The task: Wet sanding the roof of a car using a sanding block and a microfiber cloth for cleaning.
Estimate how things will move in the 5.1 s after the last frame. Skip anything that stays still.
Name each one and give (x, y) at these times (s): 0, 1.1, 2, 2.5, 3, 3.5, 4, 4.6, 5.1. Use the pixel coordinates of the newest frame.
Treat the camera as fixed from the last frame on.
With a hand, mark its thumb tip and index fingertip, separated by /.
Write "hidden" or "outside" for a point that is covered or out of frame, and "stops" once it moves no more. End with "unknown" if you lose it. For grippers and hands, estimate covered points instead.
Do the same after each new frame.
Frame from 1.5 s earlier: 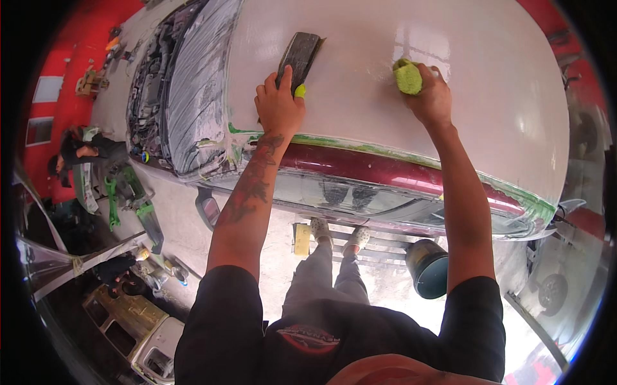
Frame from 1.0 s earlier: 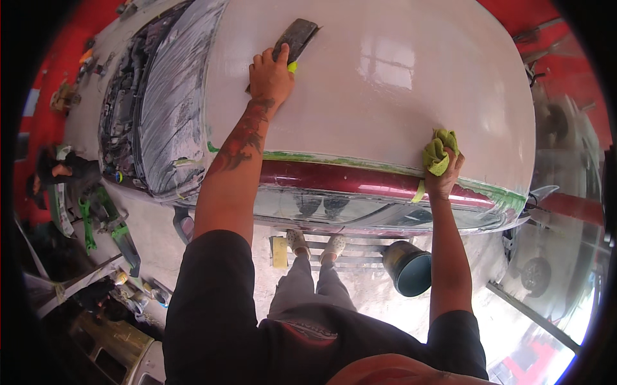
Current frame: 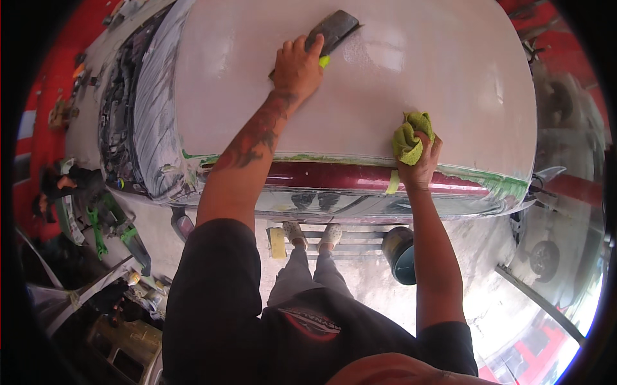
dark sanding block with sandpaper: (316, 44) (339, 100) (313, 96) (310, 92) (319, 96) (318, 97) (299, 86) (286, 90) (236, 79)
green microfiber cloth: (413, 138) (421, 137) (423, 135) (425, 137) (426, 138) (425, 140) (423, 140) stops
left hand: (319, 71)/(328, 45) (327, 115)/(329, 88) (314, 118)/(310, 95) (298, 111)/(291, 84) (307, 115)/(304, 89) (311, 121)/(312, 92) (298, 110)/(298, 84) (272, 111)/(277, 82) (232, 99)/(228, 74)
right hand: (402, 149)/(417, 132) (407, 147)/(427, 129) (408, 145)/(428, 127) (410, 147)/(430, 129) (412, 150)/(431, 131) (410, 150)/(430, 132) (410, 151)/(427, 131) (406, 151)/(425, 134) (406, 153)/(425, 135)

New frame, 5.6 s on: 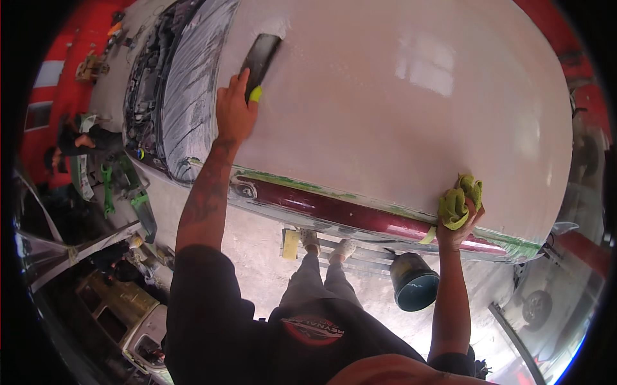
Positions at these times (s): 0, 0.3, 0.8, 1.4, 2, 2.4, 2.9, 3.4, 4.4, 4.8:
dark sanding block with sandpaper: (254, 75) (283, 91) (311, 71) (334, 44) (431, 100) (423, 60) (427, 63) (457, 130) (305, 66) (303, 65)
green microfiber cloth: (460, 200) (460, 202) (456, 207) (443, 191) (442, 277) (401, 275) (402, 269) (469, 330) (467, 150) (419, 23)
left hand: (253, 95)/(247, 68) (278, 118)/(275, 88) (298, 92)/(301, 62) (330, 62)/(332, 37) (432, 105)/(436, 85) (437, 66)/(430, 44) (432, 67)/(433, 52) (448, 141)/(464, 129) (311, 82)/(310, 61) (306, 84)/(306, 60)
right hand: (444, 206)/(467, 195) (445, 208)/(467, 196) (442, 211)/(462, 202) (430, 199)/(450, 185) (437, 282)/(451, 269) (402, 276)/(403, 277) (405, 274)/(404, 266) (469, 345)/(479, 328) (456, 164)/(473, 137) (409, 28)/(429, 3)

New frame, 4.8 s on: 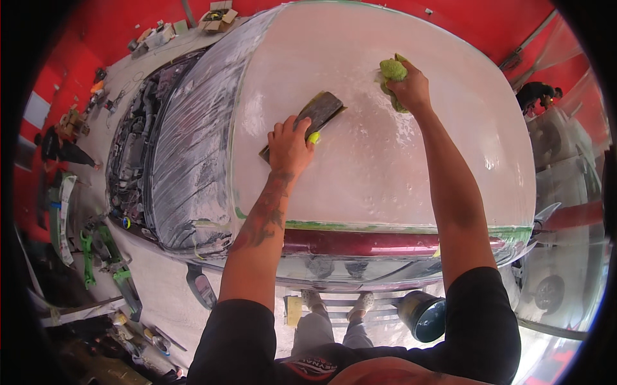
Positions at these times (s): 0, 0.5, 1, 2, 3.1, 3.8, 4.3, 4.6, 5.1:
dark sanding block with sandpaper: (304, 126) (307, 144) (313, 81) (310, 82) (353, 131) (311, 51) (309, 62) (307, 67) (304, 54)
green microfiber cloth: (393, 79) (410, 120) (401, 125) (400, 122) (403, 131) stops
left hand: (307, 143)/(307, 121) (307, 163)/(308, 137) (314, 87)/(310, 69) (319, 83)/(311, 67) (346, 139)/(355, 114) (309, 64)/(312, 47) (311, 75)/(313, 57) (310, 76)/(310, 58) (305, 65)/(305, 48)
right hand: (388, 84)/(398, 61) (403, 138)/(410, 121) (400, 144)/(404, 126) (402, 140)/(404, 127) (404, 147)/(405, 129) stops

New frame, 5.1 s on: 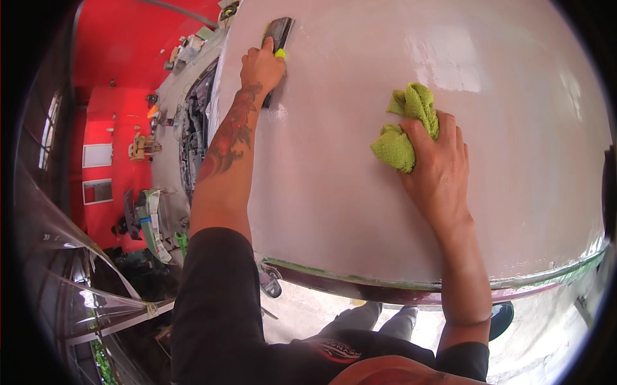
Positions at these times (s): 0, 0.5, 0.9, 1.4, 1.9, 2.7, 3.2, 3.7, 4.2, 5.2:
dark sanding block with sandpaper: (273, 54) (271, 53) (264, 81) (250, 96) (238, 107) (245, 131) (260, 162) (275, 158) (274, 124) (286, 65)
green microfiber cloth: (406, 126) (404, 126) (408, 127) (418, 132) (425, 135) (437, 132) (432, 133) (430, 131) (418, 129) (393, 117)
left hand: (280, 67)/(272, 45) (277, 66)/(270, 46) (270, 91)/(261, 66) (254, 102)/(246, 79) (244, 112)/(233, 93) (248, 135)/(239, 113) (261, 169)/(251, 142) (278, 167)/(267, 140) (280, 139)/(269, 114) (293, 76)/(285, 53)
right hand: (408, 154)/(408, 126) (407, 153)/(407, 126) (407, 153)/(409, 126) (408, 155)/(414, 127) (419, 157)/(422, 128) (430, 158)/(434, 125) (420, 157)/(427, 127) (422, 154)/(427, 125) (412, 155)/(418, 125) (405, 139)/(400, 124)

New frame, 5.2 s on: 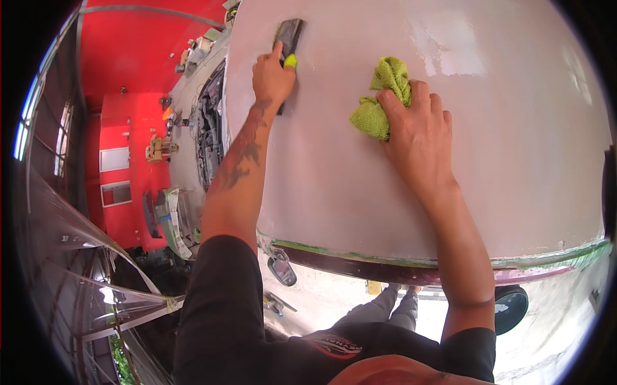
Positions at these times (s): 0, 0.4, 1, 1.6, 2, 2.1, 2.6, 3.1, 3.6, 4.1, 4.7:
dark sanding block with sandpaper: (283, 60) (284, 105) (270, 105) (320, 148) (254, 125) (305, 160) (290, 187) (301, 167) (315, 217) (315, 217) (299, 191)
green microfiber cloth: (382, 97) (381, 95) (382, 91) (401, 91) (387, 93) (408, 94) (403, 93) (405, 91) (335, 179) (283, 308) (280, 176)
left hand: (292, 69)/(282, 49) (295, 115)/(281, 91) (291, 118)/(274, 96) (330, 160)/(314, 133) (270, 129)/(254, 112) (315, 169)/(299, 146) (292, 189)/(275, 170) (312, 170)/(291, 149) (246, 289)/(242, 252) (260, 308)/(267, 291) (271, 177)/(267, 164)
right hand: (396, 117)/(388, 103) (398, 115)/(389, 104) (395, 118)/(387, 91) (411, 119)/(403, 86) (400, 122)/(393, 89) (415, 121)/(409, 88) (411, 120)/(404, 87) (411, 117)/(405, 87) (290, 200)/(276, 165) (295, 271)/(270, 251) (335, 160)/(336, 127)

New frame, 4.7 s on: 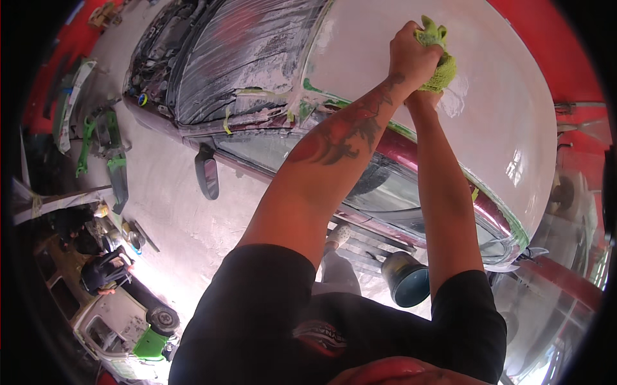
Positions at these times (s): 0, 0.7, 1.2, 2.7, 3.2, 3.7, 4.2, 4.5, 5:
dark sanding block with sandpaper: (390, 74) (367, 51) (417, 29) (453, 67) (452, 65) (424, 41) (414, 17) (367, 57) (359, 44)
green microfiber cloth: (435, 56) (264, 96) (343, 57) (355, 84) (332, 88) (339, 94) (346, 95) (338, 99) (340, 99)
left hand: (434, 51)/(423, 41) (270, 98)/(248, 92) (340, 64)/(325, 40) (360, 104)/(357, 71) (342, 100)/(325, 74) (347, 116)/(337, 82) (355, 115)/(344, 84) (347, 119)/(337, 87) (348, 119)/(338, 88)
right hand: (396, 78)/(415, 62) (369, 74)/(359, 51) (422, 48)/(418, 29) (454, 84)/(451, 65) (448, 75)/(454, 61) (419, 55)/(417, 35) (413, 25)/(413, 10) (369, 76)/(360, 52) (361, 64)/(351, 40)

